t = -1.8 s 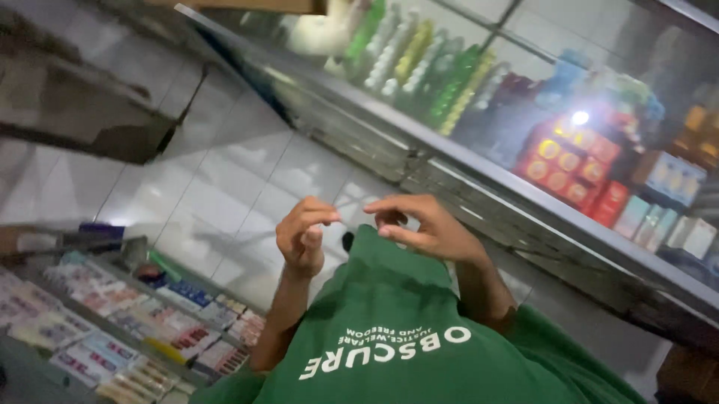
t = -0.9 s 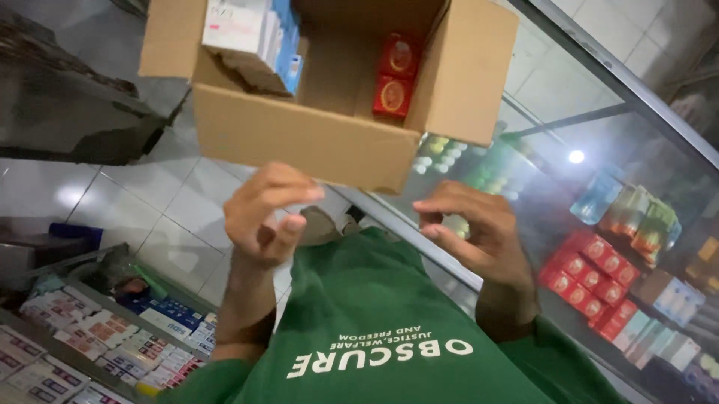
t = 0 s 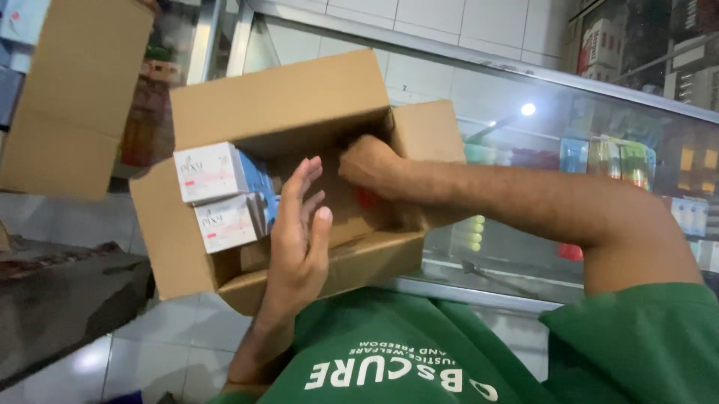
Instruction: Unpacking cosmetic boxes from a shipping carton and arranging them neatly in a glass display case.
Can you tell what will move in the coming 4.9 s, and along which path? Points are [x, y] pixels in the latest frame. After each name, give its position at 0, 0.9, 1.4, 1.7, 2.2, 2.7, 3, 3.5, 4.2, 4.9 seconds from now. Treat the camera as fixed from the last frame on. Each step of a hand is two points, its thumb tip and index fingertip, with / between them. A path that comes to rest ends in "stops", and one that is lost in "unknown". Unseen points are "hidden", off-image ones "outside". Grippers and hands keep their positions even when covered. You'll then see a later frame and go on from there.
small red cream box: [387, 170] [380, 211] [442, 231] [469, 252] [555, 346] [646, 390] [623, 336] [609, 244] [618, 220] [615, 219]
left hand: [324, 214]/[307, 164] [355, 234]/[378, 191] [435, 252]/[421, 188] [482, 312]/[457, 222] [566, 402]/[562, 321] [665, 400]/[652, 375] [640, 341]/[622, 327] [635, 253]/[618, 241] [655, 231]/[650, 223] [656, 225]/[649, 218]
right hand: [365, 167]/[368, 175] [393, 262]/[373, 259] [461, 277]/[475, 208] [488, 295]/[517, 229] [605, 380]/[629, 334] outside/[705, 392] [658, 365]/[680, 337] [707, 261]/[716, 253] [674, 228]/[672, 208] [672, 232]/[681, 213]

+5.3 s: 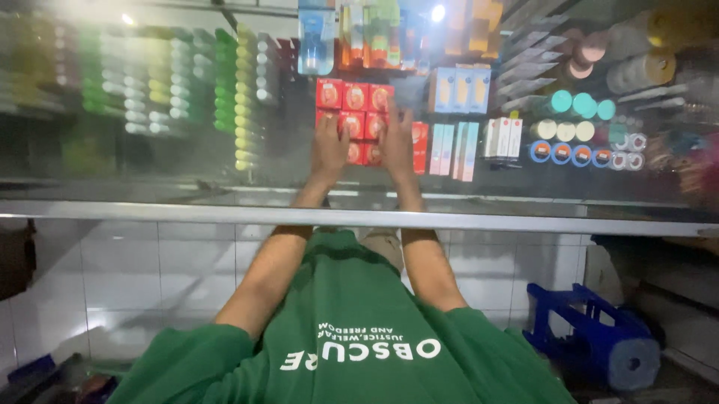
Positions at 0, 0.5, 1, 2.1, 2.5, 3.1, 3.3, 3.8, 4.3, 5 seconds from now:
small red cream box: [327, 123] [327, 125] [328, 126] [327, 123] [326, 124] [325, 120] [325, 121] [321, 140] stops
left hand: [346, 125]/[340, 119] [349, 133]/[339, 122] [351, 132]/[342, 119] [355, 140]/[349, 129] [352, 137]/[348, 131] [356, 136]/[349, 130] [352, 132]/[348, 130] [353, 170]/[353, 161] [328, 252]/[330, 255] outside/[34, 401]
right hand: [383, 127]/[387, 96] [381, 126]/[391, 97] [382, 128]/[391, 100] [376, 134]/[386, 116] [374, 132]/[385, 116] [375, 131]/[383, 113] [375, 132]/[384, 114] [366, 173]/[366, 155] [335, 263]/[328, 250] [73, 357]/[53, 349]

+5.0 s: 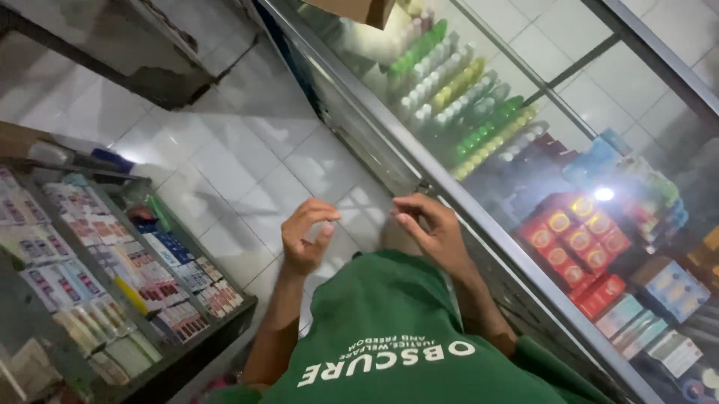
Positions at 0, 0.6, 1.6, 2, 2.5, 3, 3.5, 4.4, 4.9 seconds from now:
small red cream box: hidden outside hidden hidden hidden outside outside outside [524, 378]
left hand: [334, 226]/[341, 218] [299, 35]/[312, 20] outside outside outside outside outside outside/[510, 403] [499, 374]/[532, 361]
right hand: [398, 218]/[394, 201] [409, 38]/[407, 21] outside outside outside outside outside outside [498, 383]/[539, 380]

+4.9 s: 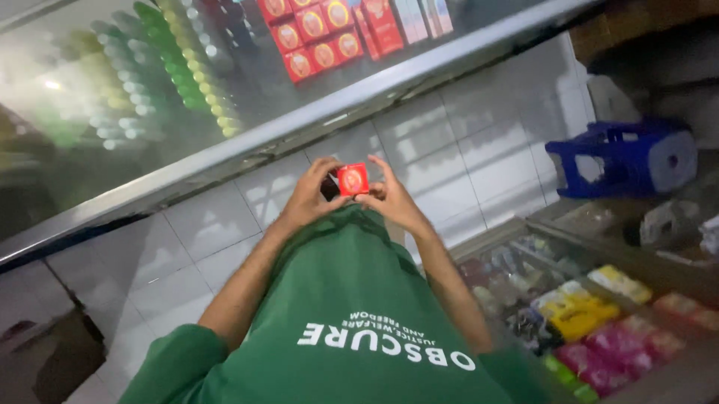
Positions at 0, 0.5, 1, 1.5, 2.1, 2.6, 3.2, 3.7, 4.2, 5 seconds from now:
small red cream box: [353, 180] [287, 56] [292, 61] [294, 54] stops
left hand: [347, 198]/[341, 165] [298, 75]/[251, 55] [282, 60]/[238, 27] [280, 48]/[249, 17] [284, 29]/[278, 4] [277, 31]/outside [278, 31]/outside [303, 64]/[300, 25] [294, 174]/[293, 164] outside
right hand: [357, 200]/[372, 156] [338, 36]/[331, 15] [301, 23]/outside [299, 16]/outside [320, 16]/outside [332, 5]/outside outside [321, 48]/[316, 21] [301, 182]/[302, 181] outside

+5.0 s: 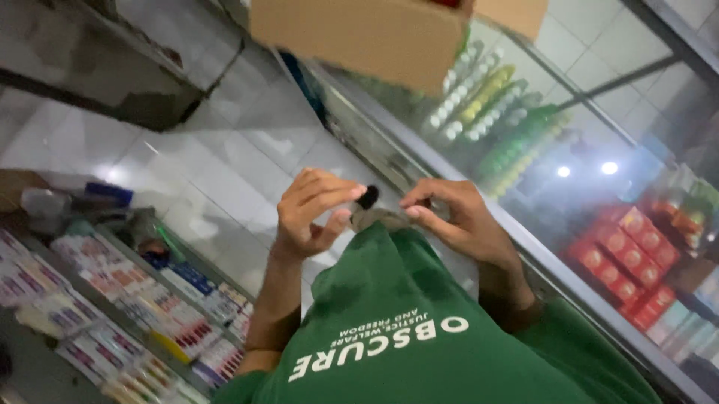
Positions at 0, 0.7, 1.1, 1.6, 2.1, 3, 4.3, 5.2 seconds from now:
small red cream box: hidden outside outside outside [405, 4] [357, 47] [578, 389] [623, 311]
left hand: [349, 213]/[363, 193] outside outside outside outside [318, 86]/outside [561, 384]/[569, 359] [614, 314]/[609, 304]
right hand: [409, 209]/[403, 210] outside [405, 16]/[409, 27] [409, 26]/[414, 31] [399, 25]/[404, 33] [343, 99]/outside outside [624, 322]/[637, 317]

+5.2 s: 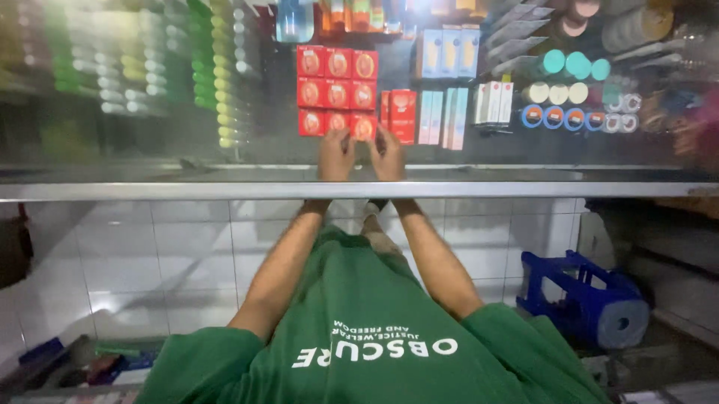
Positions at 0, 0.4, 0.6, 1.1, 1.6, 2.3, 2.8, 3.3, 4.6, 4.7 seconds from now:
left hand: [353, 139]/[349, 132] [352, 136]/[347, 129] [352, 135]/[347, 128] [350, 128]/[347, 124] [357, 136]/[357, 132] [357, 119]/[359, 113] [362, 125]/[364, 115] [355, 168]/[357, 163] outside outside
right hand: [365, 138]/[375, 124] [362, 140]/[372, 118] [363, 140]/[372, 119] [366, 138]/[375, 117] [366, 141]/[374, 120] [363, 105]/[363, 114] [365, 128]/[363, 114] [369, 155]/[369, 146] outside outside

